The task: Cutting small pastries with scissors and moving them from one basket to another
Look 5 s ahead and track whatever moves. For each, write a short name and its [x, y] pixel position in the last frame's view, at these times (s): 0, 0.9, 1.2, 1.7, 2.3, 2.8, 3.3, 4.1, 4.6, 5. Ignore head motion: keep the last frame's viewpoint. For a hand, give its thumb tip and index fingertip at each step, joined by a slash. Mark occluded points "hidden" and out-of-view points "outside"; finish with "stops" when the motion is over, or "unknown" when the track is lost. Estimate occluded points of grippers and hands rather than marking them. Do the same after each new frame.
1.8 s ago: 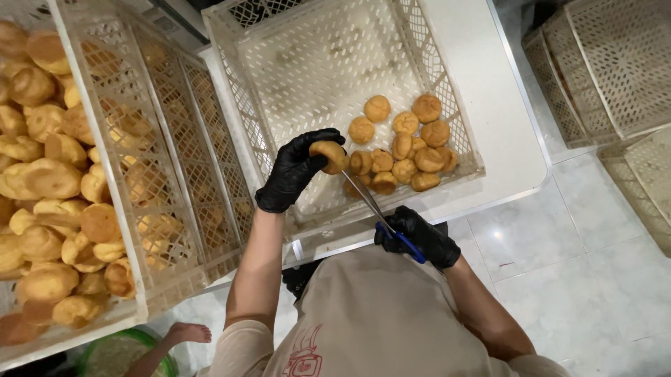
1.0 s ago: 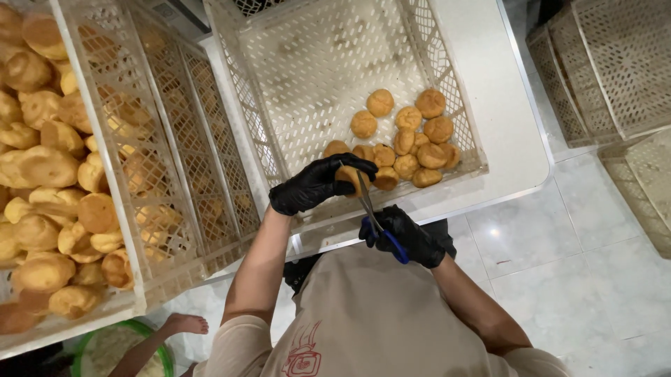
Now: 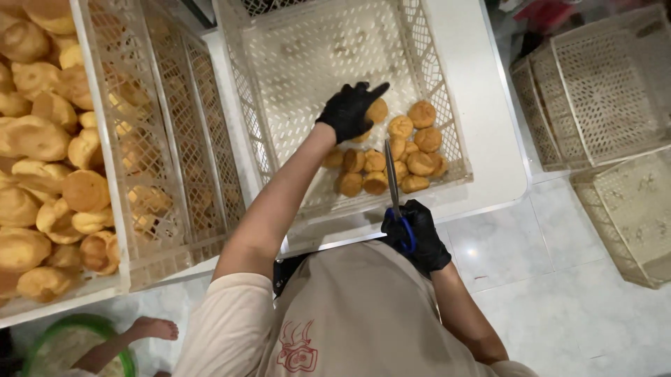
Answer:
blue-handled scissors: [395, 203] [390, 194] [380, 214] [371, 223] [374, 216] [393, 208] [389, 220] [365, 230] [378, 221] [394, 205]
small golden pastry: [376, 110] [328, 146] [318, 152] [327, 172] [329, 189] hidden hidden hidden hidden hidden
small golden pastry: [333, 158] [333, 158] [333, 158] [333, 158] [333, 158] [333, 158] [336, 157] [332, 185] [330, 194] hidden
left hand: [370, 123]/[383, 89] [339, 152]/[333, 122] [323, 149]/[322, 125] [337, 172]/[337, 146] [342, 198]/[343, 173] [334, 148]/[327, 109] [343, 166]/[346, 136] [339, 197]/[345, 166] [339, 207]/[343, 175] [263, 105]/[230, 44]
right hand: [396, 207]/[402, 215] [396, 201]/[399, 215] [386, 215]/[381, 231] [377, 205]/[361, 230] [366, 223]/[376, 227] [380, 215]/[387, 221] [387, 214]/[390, 224] [362, 215]/[361, 233] [377, 219]/[377, 233] [396, 210]/[400, 221]

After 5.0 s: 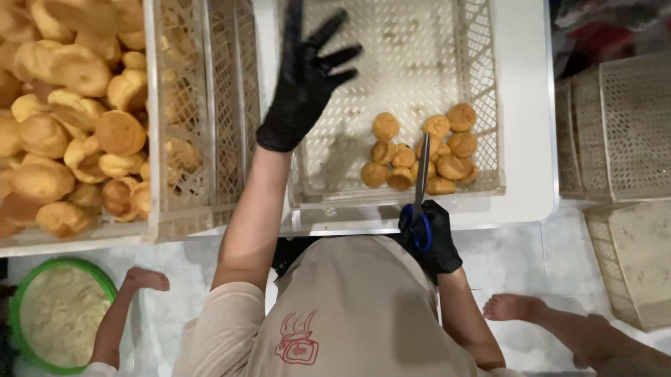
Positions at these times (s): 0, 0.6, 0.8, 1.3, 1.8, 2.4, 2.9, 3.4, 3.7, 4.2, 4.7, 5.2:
blue-handled scissors: [418, 201] [420, 200] [406, 209] [396, 215] [387, 219] [412, 202] [424, 203] [398, 214] [392, 216] [411, 200] [418, 199] [404, 212]
small golden pastry: [386, 126] [397, 116] [384, 135] [369, 138] [378, 171] hidden hidden hidden hidden hidden hidden hidden
small golden pastry: [383, 152] [383, 152] [383, 152] [383, 152] [383, 152] [383, 152] [389, 144] [376, 131] [382, 160] [293, 98] hidden hidden
small golden pastry: [374, 174] [374, 174] [374, 174] [374, 174] [374, 174] [374, 174] [374, 174] [374, 174] [374, 174] [374, 174] [377, 179] [373, 140]
left hand: [323, 73]/[295, 2] [388, 122]/[398, 100] [379, 128]/[390, 111] [370, 142]/[377, 116] [386, 185]/[393, 160] [362, 117]/[340, 41] [390, 160]/[398, 131] [385, 155]/[377, 108] [387, 183]/[387, 135] [348, 158]/[331, 73] [373, 192]/[390, 169] [378, 145]/[382, 114]
right hand: [419, 206]/[421, 218] [412, 211]/[415, 217] [390, 230]/[400, 225] [404, 207]/[393, 220] [391, 208]/[384, 219] [402, 226]/[417, 222] [423, 207]/[425, 216] [381, 237]/[382, 226] [373, 240]/[378, 222] [404, 206]/[411, 218] [405, 205]/[423, 224] [395, 222]/[395, 226]

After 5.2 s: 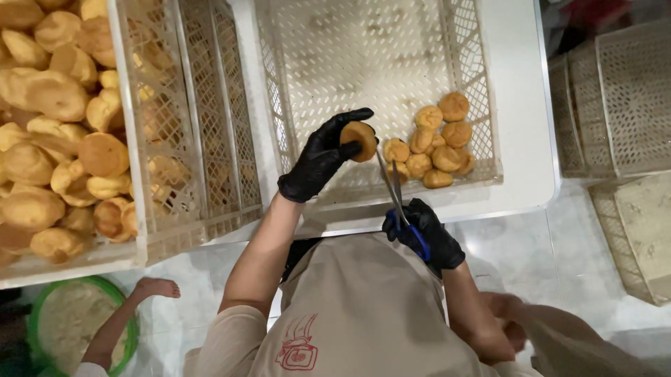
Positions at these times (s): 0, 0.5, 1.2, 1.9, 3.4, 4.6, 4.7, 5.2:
blue-handled scissors: [399, 208] [390, 213] [408, 206] [442, 201] [394, 219] [436, 206] [447, 205] [447, 196]
small golden pastry: [359, 141] [353, 141] [329, 143] hidden hidden hidden hidden hidden
small golden pastry: [429, 118] [429, 118] [429, 118] [430, 117] [375, 157] hidden hidden hidden
small golden pastry: [453, 106] [453, 106] [453, 106] [453, 106] [453, 106] [453, 106] [455, 110] [429, 98]
left hand: [364, 146]/[366, 114] [360, 147]/[361, 115] [341, 160]/[346, 129] [438, 132]/[427, 111] [385, 171]/[391, 142] [436, 117]/[465, 97] [440, 116]/[463, 96] [418, 102]/[426, 92]
right hand: [391, 219]/[392, 223] [403, 201]/[386, 220] [404, 203]/[409, 219] [425, 211]/[440, 222] [394, 211]/[387, 223] [430, 212]/[441, 226] [440, 211]/[453, 225] [433, 200]/[447, 216]

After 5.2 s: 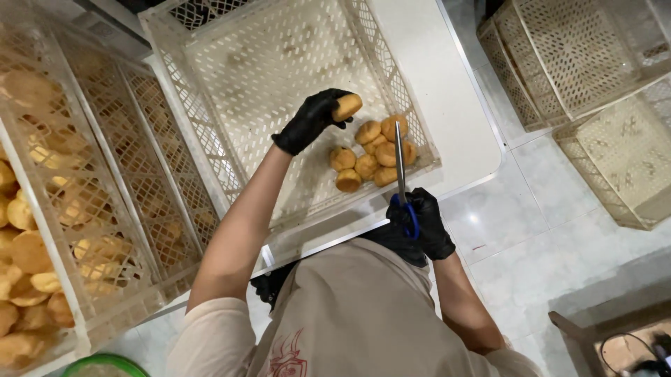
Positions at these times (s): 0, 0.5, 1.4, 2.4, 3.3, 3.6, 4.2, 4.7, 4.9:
blue-handled scissors: [402, 188] [377, 212] [378, 221] [396, 188] [368, 210] [361, 213] [383, 196] [396, 194] [402, 194]
small golden pastry: [347, 106] [326, 140] [323, 193] hidden hidden hidden hidden hidden hidden
small golden pastry: [343, 158] [343, 158] [343, 158] [343, 142] [311, 152] [326, 175] [112, 156] hidden hidden
left hand: [346, 108]/[353, 97] [331, 140]/[338, 112] [333, 197]/[341, 171] [346, 156]/[346, 123] [320, 153]/[322, 125] [339, 183]/[344, 157] [161, 127]/[144, 127] [367, 144]/[380, 105] [367, 135]/[377, 112]
right hand: [390, 196]/[406, 208] [371, 222]/[378, 219] [369, 222]/[383, 229] [390, 194]/[406, 210] [377, 210]/[375, 219] [357, 217]/[359, 225] [380, 208]/[386, 212] [387, 197]/[396, 209] [385, 204]/[398, 214]

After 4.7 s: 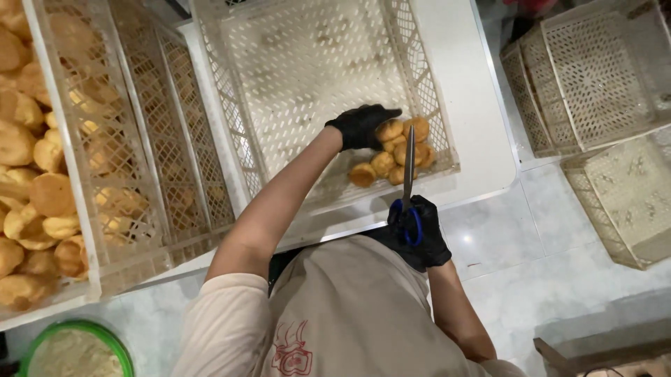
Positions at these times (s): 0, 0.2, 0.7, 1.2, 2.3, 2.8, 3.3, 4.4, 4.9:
blue-handled scissors: [407, 197] [413, 197] [392, 206] [382, 212] [413, 196] [427, 200] [384, 218] [397, 197] [422, 201]
small golden pastry: [389, 130] [389, 127] [360, 130] [352, 148] hidden hidden hidden hidden hidden
small golden pastry: [406, 154] [406, 154] [406, 154] [406, 154] [406, 154] [398, 156] [352, 135] outside hidden
left hand: [384, 144]/[402, 108] [387, 134]/[400, 113] [358, 129]/[363, 105] [356, 151]/[360, 126] [398, 156]/[404, 116] [399, 173]/[409, 143] [365, 160]/[343, 111] [287, 137]/[244, 72] [375, 180]/[379, 152]
right hand: [398, 199]/[405, 212] [394, 205]/[406, 217] [380, 217]/[383, 217] [370, 224]/[374, 221] [413, 202]/[417, 211] [410, 214]/[425, 220] [368, 246]/[372, 230] [401, 198]/[390, 212] [409, 209]/[418, 217]

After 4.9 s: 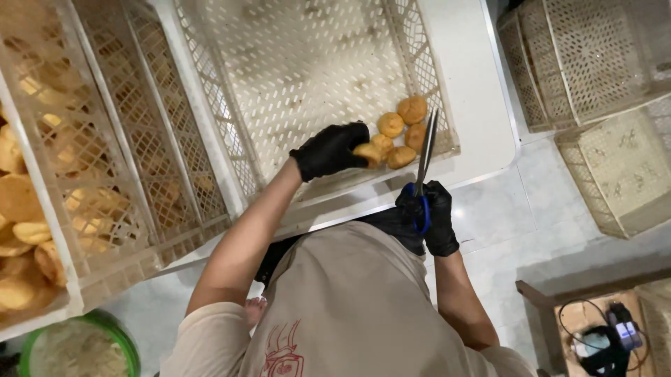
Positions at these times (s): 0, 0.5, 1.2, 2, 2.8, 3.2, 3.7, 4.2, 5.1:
blue-handled scissors: [419, 183] [391, 201] [375, 201] [416, 181] [401, 178] [378, 199] [373, 206] [395, 192] [418, 175]
small golden pastry: [368, 154] [348, 121] [359, 156] hidden hidden hidden hidden hidden hidden
small golden pastry: [412, 110] [412, 110] [412, 110] [412, 110] [344, 125] [328, 131] [344, 166] [263, 151] hidden
small golden pastry: [390, 125] [390, 125] [390, 125] [390, 125] [390, 125] [390, 125] [390, 125] [390, 125] [384, 107]
left hand: [371, 164]/[374, 134] [355, 128]/[351, 94] [371, 171]/[370, 139] [397, 120]/[412, 84] [359, 129]/[352, 103] [334, 133]/[329, 103] [352, 180]/[358, 156] [276, 176]/[261, 125] [390, 105]/[387, 91]
right hand: [406, 192]/[415, 200] [390, 208]/[396, 209] [364, 218]/[382, 208] [389, 200]/[408, 206] [384, 193]/[390, 187] [383, 205]/[384, 199] [377, 208]/[379, 211] [389, 215]/[396, 202] [407, 189]/[417, 194]

